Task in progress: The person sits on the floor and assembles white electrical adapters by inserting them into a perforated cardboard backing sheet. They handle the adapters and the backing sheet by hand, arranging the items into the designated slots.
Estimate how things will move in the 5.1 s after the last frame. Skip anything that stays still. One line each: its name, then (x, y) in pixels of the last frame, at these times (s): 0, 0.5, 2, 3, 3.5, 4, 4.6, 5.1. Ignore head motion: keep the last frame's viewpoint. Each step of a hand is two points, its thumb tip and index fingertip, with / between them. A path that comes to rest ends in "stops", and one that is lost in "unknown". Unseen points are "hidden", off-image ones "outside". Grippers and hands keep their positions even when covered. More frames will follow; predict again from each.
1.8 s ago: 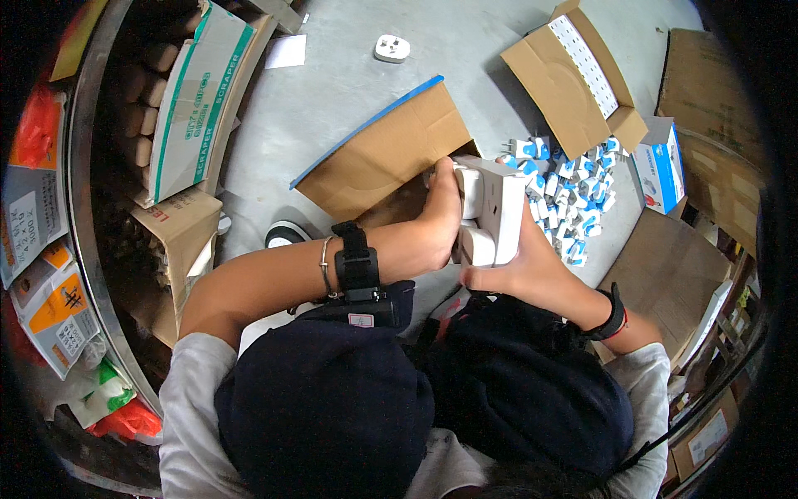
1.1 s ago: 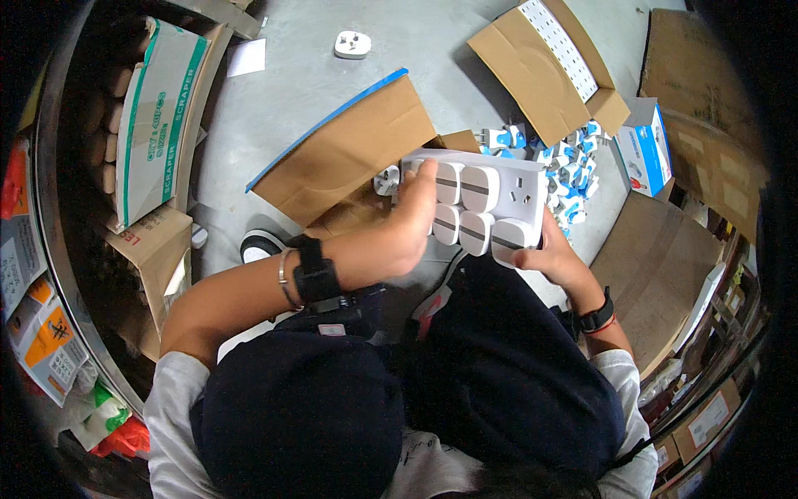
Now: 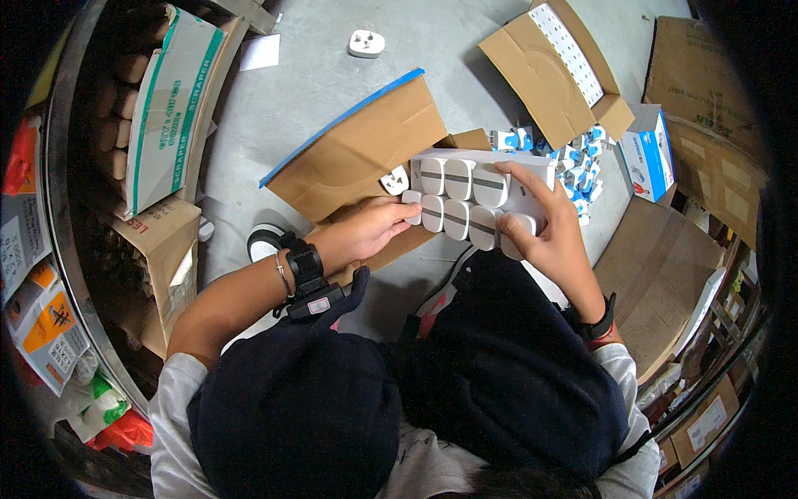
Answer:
white cardboard backing sheet with adapters: (476, 201) (485, 209) (352, 115) stops
white plug adapter: (365, 44) (365, 44) (365, 44) (421, 36) (377, 28) (377, 28) (325, 23) (420, 101)
white plug adapter: (206, 230) (206, 230) (206, 230) (212, 229) (276, 148) (276, 131) (283, 131) (265, 127)
left hand: (418, 206)/(422, 198) (430, 237)/(433, 229) (333, 169)/(308, 174) (228, 226)/(208, 225) (297, 168)/(264, 141) (302, 148)/(277, 123) (298, 148)/(282, 114) (259, 125)/(282, 108)
right hand: (510, 223)/(505, 170) (550, 219)/(528, 167) (392, 104)/(401, 70) (413, 29)/(404, 18) (442, 64)/(448, 57) (320, 36)/outside (321, 32)/(328, 27) (422, 111)/(390, 108)

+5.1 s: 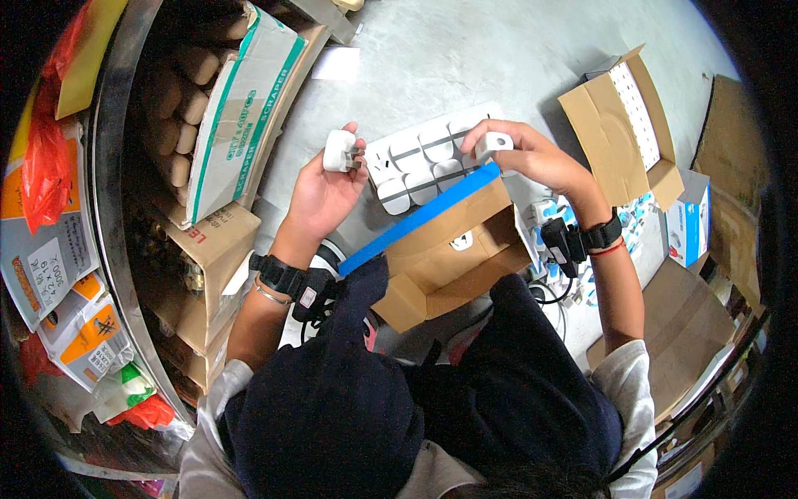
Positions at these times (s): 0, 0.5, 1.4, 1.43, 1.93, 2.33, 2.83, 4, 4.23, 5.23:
white plug adapter: (494, 146) (507, 173) (512, 175) (512, 175) (513, 175) (513, 174) (512, 175) (532, 161) (529, 165) (504, 121)
white plug adapter: (340, 151) (366, 166) (368, 173) (368, 172) (377, 165) (375, 166) (364, 168) (372, 168) (370, 169) (374, 157)
left hand: (330, 141)/(355, 126) (355, 154)/(363, 143) (356, 181)/(363, 157) (358, 180)/(362, 154) (366, 163)/(371, 163) (369, 166)/(367, 168) (354, 166)/(359, 160) (366, 164)/(367, 166) (363, 164)/(366, 168) (427, 181)/(454, 157)
right hand: (498, 163)/(468, 153) (508, 193)/(487, 183) (509, 194)/(494, 182) (508, 194)/(494, 182) (509, 193)/(496, 183) (510, 192)/(497, 183) (509, 193)/(496, 183) (528, 177)/(514, 164) (527, 181)/(513, 169) (499, 136)/(511, 112)

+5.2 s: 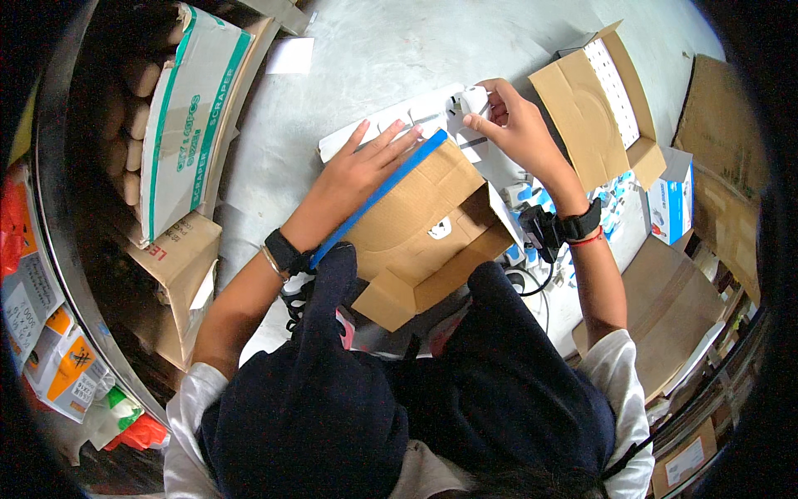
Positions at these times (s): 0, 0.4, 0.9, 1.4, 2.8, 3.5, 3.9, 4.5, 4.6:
white cardboard backing sheet with adapters: (399, 130) (399, 130) (399, 130) (399, 130) (394, 109) (411, 107) (388, 114) (387, 121) (386, 122)
white plug adapter: (471, 104) (476, 108) (476, 105) (466, 103) (461, 70) (511, 65) (498, 68) (507, 74) (503, 75)
white plug adapter: (334, 147) (334, 147) (334, 147) (334, 147) (320, 109) (308, 104) (272, 117) (260, 123) (263, 127)
white plug adapter: (439, 228) (439, 228) (439, 228) (439, 228) (439, 228) (439, 228) (439, 228) (425, 219) (428, 222)
left hand: (392, 172)/(419, 145) (392, 173)/(417, 151) (393, 171)/(418, 150) (395, 172)/(418, 151) (336, 115)/(320, 119) (343, 132)/(323, 91) (304, 149)/(300, 101) (292, 160)/(293, 108) (295, 162)/(296, 111)
right hand: (466, 119)/(478, 94) (477, 128)/(476, 94) (476, 121)/(473, 94) (474, 122)/(452, 109) (460, 78)/(469, 94) (511, 77)/(499, 89) (548, 147)/(545, 139) (422, 239)/(413, 221) (423, 252)/(415, 232)

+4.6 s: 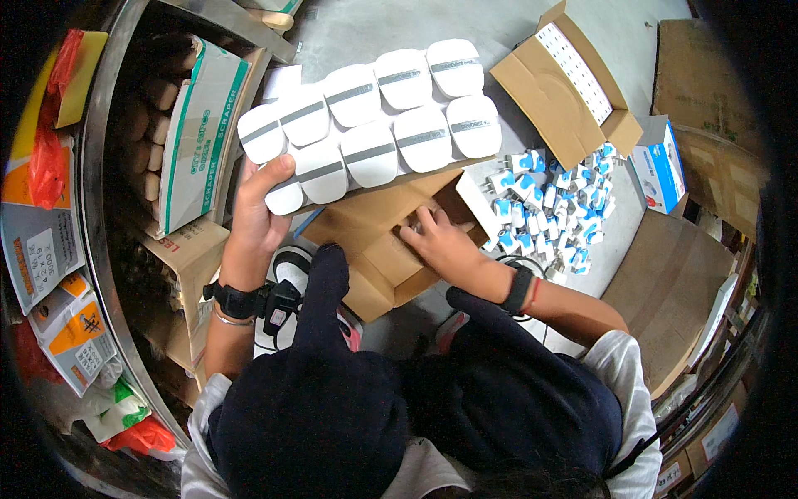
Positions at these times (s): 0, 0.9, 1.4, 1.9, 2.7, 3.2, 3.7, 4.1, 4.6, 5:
white cardboard backing sheet with adapters: (364, 124) (358, 136) (364, 137) (374, 139) (413, 130) (418, 115) (434, 109) (436, 112) (440, 105) (460, 109)
cardboard box with blue-edged lid: (393, 233) (393, 233) (399, 226) (402, 219) (340, 103) stops
white plug adapter: (455, 67) (441, 77) (453, 74) (463, 78) (504, 85) (490, 79) (504, 78) (500, 79) (507, 73) (532, 74)
white plug adapter: (262, 133) (262, 149) (260, 150) (268, 152) (309, 125) (338, 110) (358, 101) (362, 102) (360, 103) (374, 106)
white plug adapter: (420, 221) (489, 108) (492, 109) hidden hidden hidden hidden hidden hidden hidden
left hand: (288, 158)/(289, 123) (288, 171)/(289, 138) (288, 175)/(293, 138) (298, 177)/(301, 140) (342, 155)/(331, 119) (369, 132)/(350, 107) (386, 131)/(338, 96) (412, 141)/(437, 104) (463, 159)/(491, 114) (480, 167)/(504, 130)
right hand: (418, 248)/(408, 229) (472, 152)/(484, 118) (480, 136)/(484, 141) (464, 143)/(463, 118) (511, 80)/(486, 77) (485, 94)/(492, 65) (498, 84)/(495, 63) (494, 85)/(490, 66) (502, 76)/(497, 55) (524, 80)/(521, 47)

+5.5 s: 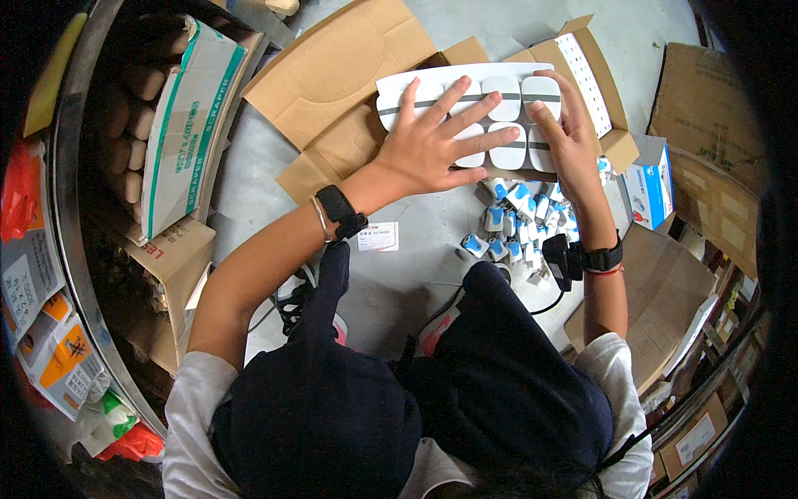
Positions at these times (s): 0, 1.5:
left hand: (483, 175)/(513, 139) (478, 143)/(510, 120)
right hand: (532, 103)/(535, 76) (504, 139)/(491, 129)

